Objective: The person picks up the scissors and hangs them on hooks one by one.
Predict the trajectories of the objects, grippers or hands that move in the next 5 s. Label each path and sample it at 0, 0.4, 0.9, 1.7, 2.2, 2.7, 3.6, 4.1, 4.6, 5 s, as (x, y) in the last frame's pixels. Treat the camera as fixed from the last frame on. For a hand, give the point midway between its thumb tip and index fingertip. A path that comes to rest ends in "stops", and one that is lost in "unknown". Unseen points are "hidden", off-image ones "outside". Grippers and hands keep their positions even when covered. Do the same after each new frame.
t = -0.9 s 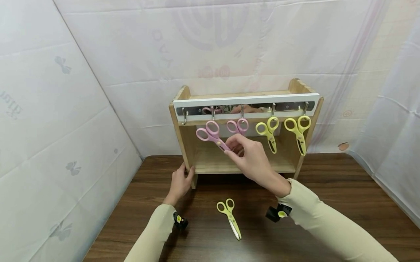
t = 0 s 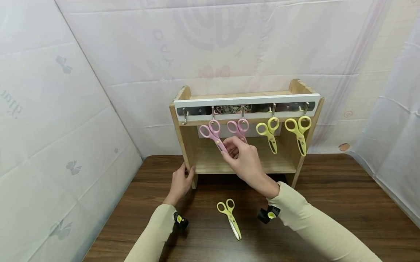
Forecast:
right hand: (217, 149) (215, 151) (213, 153) (213, 154) (213, 154) (213, 155) (221, 184) (226, 210) (228, 224) (230, 227)

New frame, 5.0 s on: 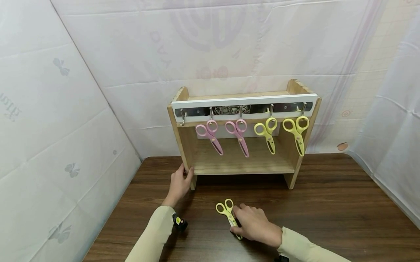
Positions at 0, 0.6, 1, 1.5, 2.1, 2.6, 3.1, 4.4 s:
yellow scissors: (230, 216) (228, 214) (228, 216) (228, 216) (227, 213) (214, 187) (195, 160) (188, 141)
right hand: (229, 228) (235, 222) (234, 222) (234, 224) (235, 218) (223, 191) (203, 166) (190, 152)

